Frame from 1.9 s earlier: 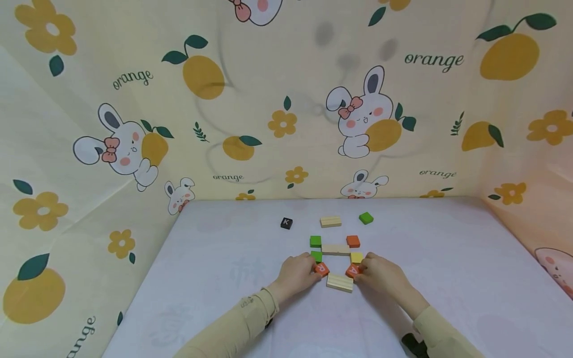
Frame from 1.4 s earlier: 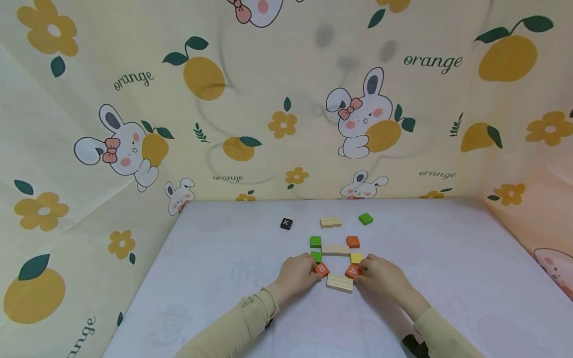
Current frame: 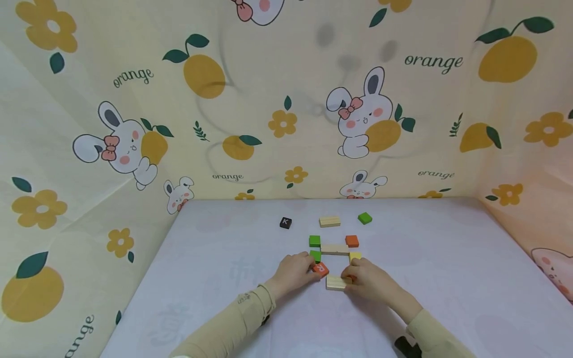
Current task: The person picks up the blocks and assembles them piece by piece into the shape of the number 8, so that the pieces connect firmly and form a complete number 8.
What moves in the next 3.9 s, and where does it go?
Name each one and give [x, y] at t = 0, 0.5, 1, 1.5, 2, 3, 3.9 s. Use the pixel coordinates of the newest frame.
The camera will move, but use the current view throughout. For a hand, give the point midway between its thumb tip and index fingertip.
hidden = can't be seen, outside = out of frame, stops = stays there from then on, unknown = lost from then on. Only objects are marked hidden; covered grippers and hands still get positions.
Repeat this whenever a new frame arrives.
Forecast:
left hand: [322, 274] [322, 273] [322, 273] [318, 266] [319, 253] stops
right hand: [350, 284] [348, 282] [347, 281] [350, 275] [357, 250] [372, 218] [371, 215]

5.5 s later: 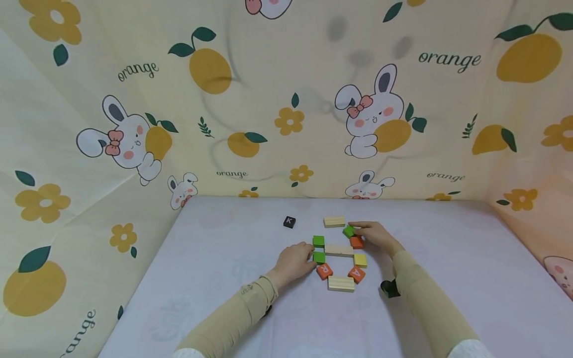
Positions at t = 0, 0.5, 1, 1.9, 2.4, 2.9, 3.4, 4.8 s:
black letter K block: [289, 222] [289, 222] [289, 222] [291, 222] [290, 222] [290, 222] [303, 226] [320, 229]
left hand: [320, 257] [319, 258] [321, 258] [300, 223] [294, 218] [295, 219] [308, 223] [325, 227]

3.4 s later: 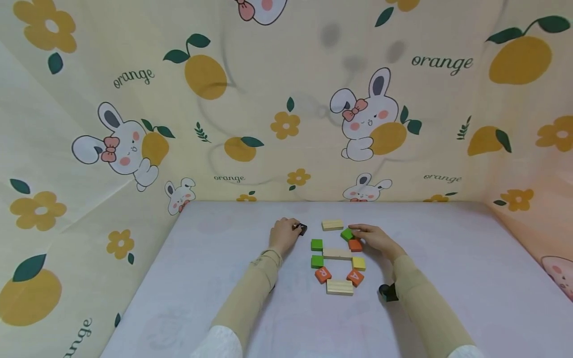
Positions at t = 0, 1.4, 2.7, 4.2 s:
black letter K block: [301, 229] [317, 232] stops
left hand: [305, 226] [322, 230] stops
right hand: [356, 229] [356, 229] [358, 223] [342, 225]

